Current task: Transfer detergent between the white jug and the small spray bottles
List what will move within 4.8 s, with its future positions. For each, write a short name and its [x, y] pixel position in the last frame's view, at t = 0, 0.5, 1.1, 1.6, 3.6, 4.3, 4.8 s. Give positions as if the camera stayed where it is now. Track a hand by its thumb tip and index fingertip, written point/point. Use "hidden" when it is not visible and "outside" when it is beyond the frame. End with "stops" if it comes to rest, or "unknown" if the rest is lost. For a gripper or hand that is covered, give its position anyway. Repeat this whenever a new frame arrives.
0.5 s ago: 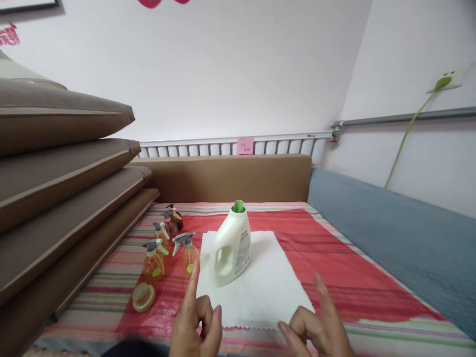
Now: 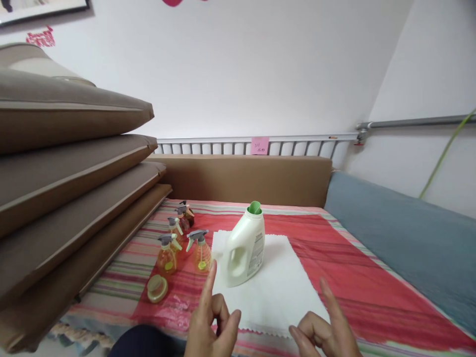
left hand: [231, 305]/[207, 264] [233, 259]/[213, 229] [209, 244]/[199, 219] [208, 256]/[202, 226] [152, 252]/[174, 259] [181, 229]/[187, 258] [168, 226]/[182, 229]

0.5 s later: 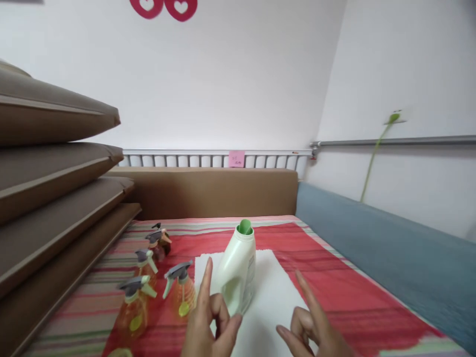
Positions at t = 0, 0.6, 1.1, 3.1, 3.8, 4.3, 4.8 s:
left hand: [232, 307]/[201, 264] [195, 284]/[180, 249] [194, 302]/[185, 258] [105, 340]/[146, 329] [156, 270]/[165, 313] [135, 272]/[157, 270] [128, 272]/[144, 268]

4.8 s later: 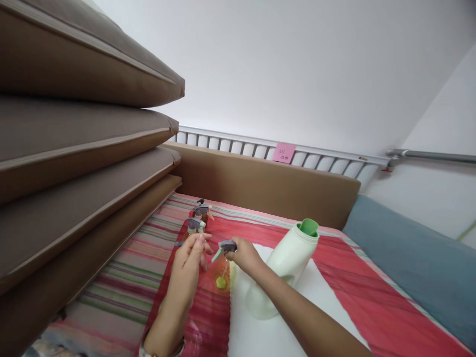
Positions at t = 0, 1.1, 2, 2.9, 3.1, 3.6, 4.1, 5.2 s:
yellow ribbed spray bottle: [222, 275] [239, 286] [235, 295] [241, 297] [238, 289] [241, 294] [244, 309] [242, 291]
grey trigger spray head with tube: [226, 247] [242, 246] [251, 245] [257, 241] [257, 239] [263, 245] [271, 256] [290, 233]
left hand: [202, 236]/[210, 236] [248, 288]/[244, 264] [246, 296]/[244, 263] [256, 289]/[249, 259] [251, 281]/[243, 253] [254, 290]/[247, 257] [261, 318]/[261, 277] [252, 296]/[247, 259]
right hand: [224, 250]/[227, 249] [244, 256]/[243, 248] [235, 251]/[236, 228] [259, 247]/[252, 225] [278, 239]/[270, 229] [275, 246]/[267, 232] [276, 240]/[268, 245] [295, 236]/[289, 237]

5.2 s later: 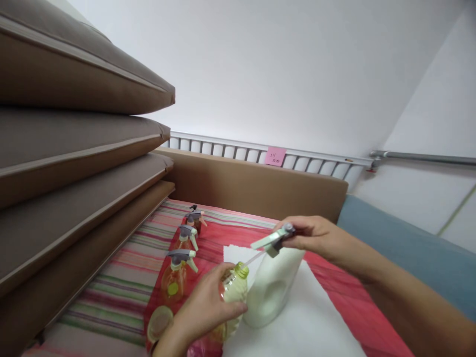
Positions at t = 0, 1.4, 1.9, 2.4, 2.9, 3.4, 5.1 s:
white detergent jug: [273, 281] [273, 281] [292, 273] [369, 317] outside outside hidden
yellow ribbed spray bottle: [233, 300] [235, 293] [232, 318] [247, 347] [269, 312] [273, 324] [273, 324]
grey trigger spray head with tube: [275, 239] [205, 252] [193, 293] [209, 309] [244, 289] [251, 296] [250, 296]
left hand: [243, 305]/[238, 266] [240, 299]/[233, 261] [232, 314]/[217, 287] [251, 344]/[230, 308] [284, 327]/[262, 291] [290, 346]/[267, 302] [290, 348]/[266, 306]
right hand: [281, 241]/[276, 243] [262, 262]/[254, 260] [257, 274]/[255, 271] [319, 280]/[330, 302] unknown

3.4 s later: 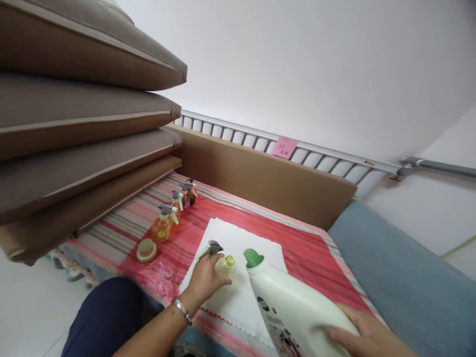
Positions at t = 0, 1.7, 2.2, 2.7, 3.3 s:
white detergent jug: [301, 313] hidden hidden [289, 303] [289, 302]

